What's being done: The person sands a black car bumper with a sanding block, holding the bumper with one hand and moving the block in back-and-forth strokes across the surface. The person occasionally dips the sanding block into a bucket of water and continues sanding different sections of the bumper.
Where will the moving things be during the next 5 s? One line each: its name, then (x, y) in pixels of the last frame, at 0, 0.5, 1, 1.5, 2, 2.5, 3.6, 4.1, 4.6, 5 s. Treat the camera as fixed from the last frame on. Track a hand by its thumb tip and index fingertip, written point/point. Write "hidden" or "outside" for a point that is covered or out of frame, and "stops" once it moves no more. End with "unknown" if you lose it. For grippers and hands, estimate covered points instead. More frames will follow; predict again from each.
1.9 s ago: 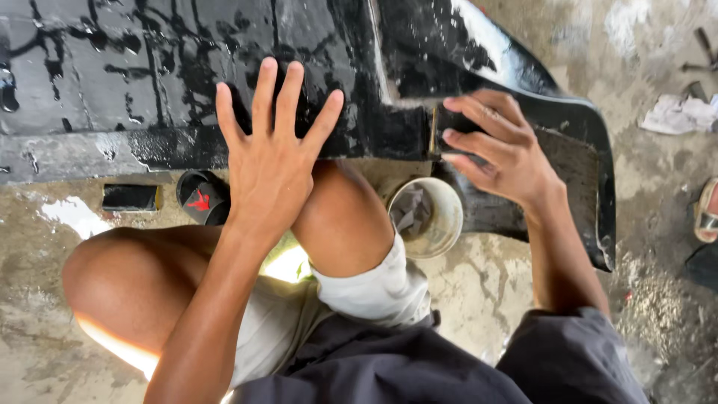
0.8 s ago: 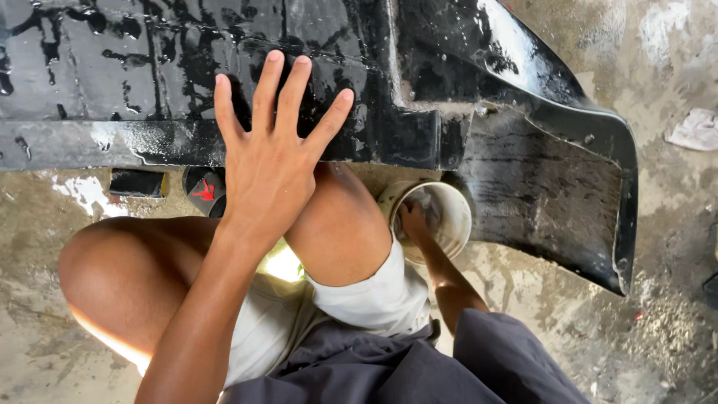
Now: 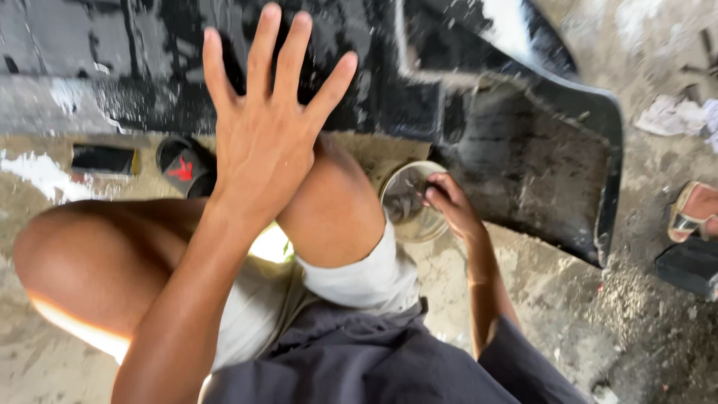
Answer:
black car bumper: (353, 45) (355, 59) (357, 50) (355, 54) (348, 48) (346, 44) (344, 52) (339, 48) (333, 30) (329, 29)
black and yellow sanding block: (430, 191) (394, 190) (517, 124) (472, 113) (471, 128) (462, 119) (423, 99) (422, 131) (440, 134) (405, 132)
left hand: (293, 113)/(346, 58) (290, 118)/(349, 62) (289, 117)/(348, 60) (304, 119)/(348, 70) (299, 115)/(345, 65) (304, 114)/(348, 66) (310, 115)/(345, 68) (311, 114)/(346, 67) (314, 115)/(351, 61) (318, 107)/(350, 56)
right hand: (417, 198)/(422, 183) (378, 186)/(387, 175) (489, 151)/(517, 122) (463, 144)/(470, 130) (459, 167)/(457, 147) (447, 146)/(461, 124) (403, 140)/(416, 117) (410, 160)/(422, 143) (413, 145)/(427, 123) (394, 157)/(402, 138)

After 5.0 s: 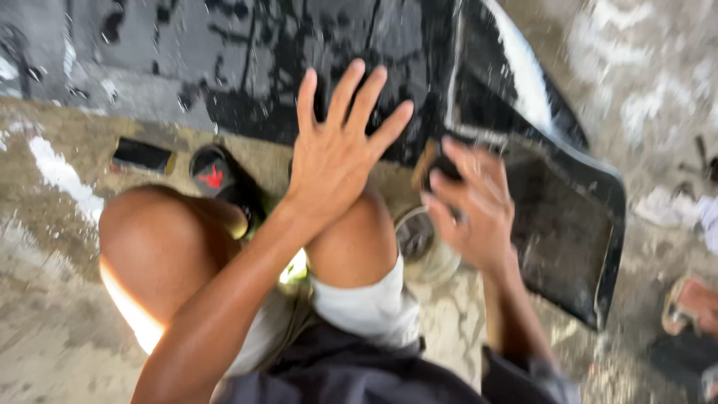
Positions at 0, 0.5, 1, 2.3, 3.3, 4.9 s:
black car bumper: (393, 76) (397, 79) (381, 62) (393, 65) (389, 60) (379, 72)
black and yellow sanding block: (440, 171) (454, 127) (461, 172) (477, 110) (451, 122) (464, 139)
left hand: (368, 136)/(406, 100) (363, 138)/(407, 102) (365, 134)/(406, 96) (364, 137)/(411, 99) (368, 138)/(409, 99) (370, 146)/(385, 88)
right hand: (425, 191)/(436, 175) (437, 159)/(451, 148) (439, 168)/(453, 157) (452, 139)/(467, 129) (431, 137)/(448, 124) (450, 155)/(466, 142)

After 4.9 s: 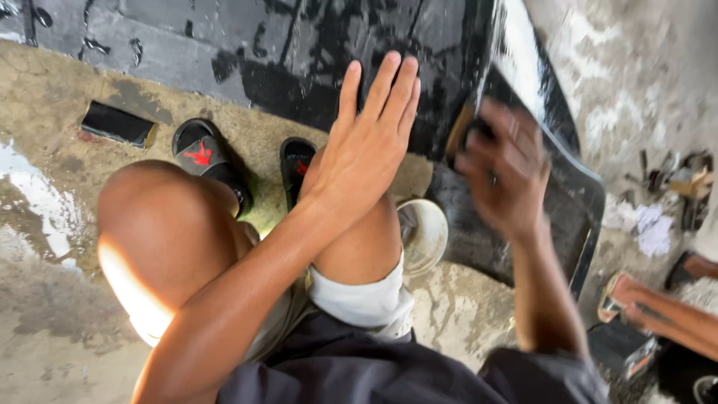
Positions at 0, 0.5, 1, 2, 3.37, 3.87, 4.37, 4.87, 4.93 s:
black car bumper: (404, 56) (415, 57) (408, 52) outside outside (327, 7) (330, 10) outside outside
black and yellow sanding block: (473, 135) (469, 126) (466, 89) (458, 5) outside (626, 197) (443, 268) (387, 221) (393, 222)
left hand: (384, 132)/(408, 74) (387, 131)/(411, 74) (377, 130)/(407, 74) (314, 73)/outside (251, 118)/(244, 55) (250, 113)/(241, 43) (159, 65)/(149, 33) (90, 22)/(94, 15) (99, 25)/(101, 19)
right hand: (458, 150)/(475, 138) (463, 131)/(476, 123) unknown

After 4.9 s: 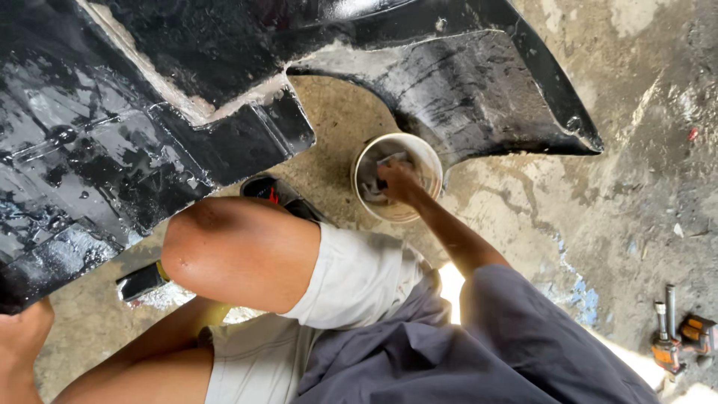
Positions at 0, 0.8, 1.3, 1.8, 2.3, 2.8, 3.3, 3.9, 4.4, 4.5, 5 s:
black car bumper: (112, 114) (28, 141) (13, 166) (19, 163) (10, 162) outside outside outside outside outside outside
black and yellow sanding block: (388, 172) (124, 51) (159, 40) (94, 75) outside outside outside outside outside outside outside
left hand: (38, 271)/(38, 265) (87, 250)/(23, 239) (136, 245)/(63, 232) (138, 242)/(56, 226) (135, 248)/(57, 229) (131, 247)/(57, 224) (120, 244)/(42, 222) (136, 247)/(71, 228) (140, 247)/(65, 223) (138, 246)/(62, 223) (110, 232)/(45, 234)
right hand: (377, 192)/(376, 172) (157, 95)/(135, 61) (190, 81)/(170, 53) (142, 92)/(122, 77) (15, 116)/outside outside outside outside outside outside outside

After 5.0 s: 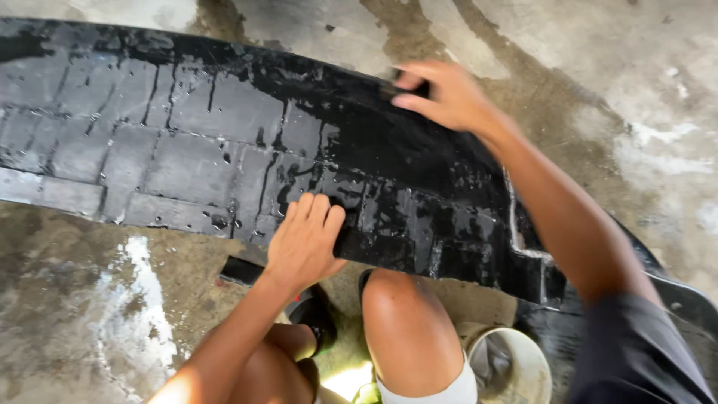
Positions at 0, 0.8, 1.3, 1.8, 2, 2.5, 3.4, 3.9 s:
black and yellow sanding block: (408, 88) (518, 137) (447, 108) (466, 101) (470, 153) (474, 151) (330, 81) (344, 93)
left hand: (353, 244)/(337, 220) (342, 250)/(332, 219) (334, 244)/(326, 214) (345, 243)/(333, 214) (345, 250)/(336, 217) (354, 238)/(343, 209) (350, 250)/(343, 207) (353, 259)/(348, 218)
right hand: (394, 106)/(397, 80) (506, 149)/(509, 132) (435, 127)/(444, 111) (446, 117)/(451, 102) (457, 176)/(463, 159) (462, 173)/(466, 158) (328, 108)/(331, 92) (347, 117)/(351, 102)

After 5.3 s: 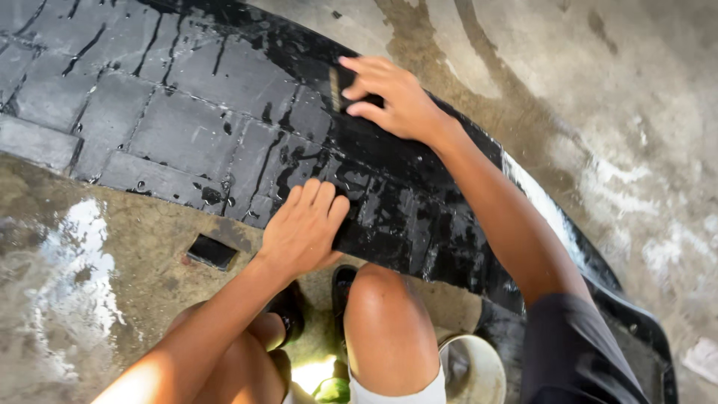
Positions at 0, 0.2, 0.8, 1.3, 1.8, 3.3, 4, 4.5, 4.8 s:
black and yellow sanding block: (352, 90) (434, 138) (373, 141) (326, 127) (442, 185) (316, 119) (308, 83) (404, 106) (425, 106)
left hand: (338, 250)/(340, 208) (340, 252)/(340, 212) (335, 251)/(337, 210) (339, 249)/(342, 207) (342, 254)/(343, 214) (337, 234)/(332, 200) (328, 245)/(335, 199) (329, 245)/(335, 207) (338, 236)/(328, 207)
right hand: (357, 113)/(360, 98) (444, 161)/(445, 154) (386, 160)/(387, 152) (352, 145)/(348, 137) (459, 189)/(453, 190) (333, 135)/(331, 129) (327, 103)/(326, 91) (415, 120)/(418, 119) (430, 130)/(432, 115)

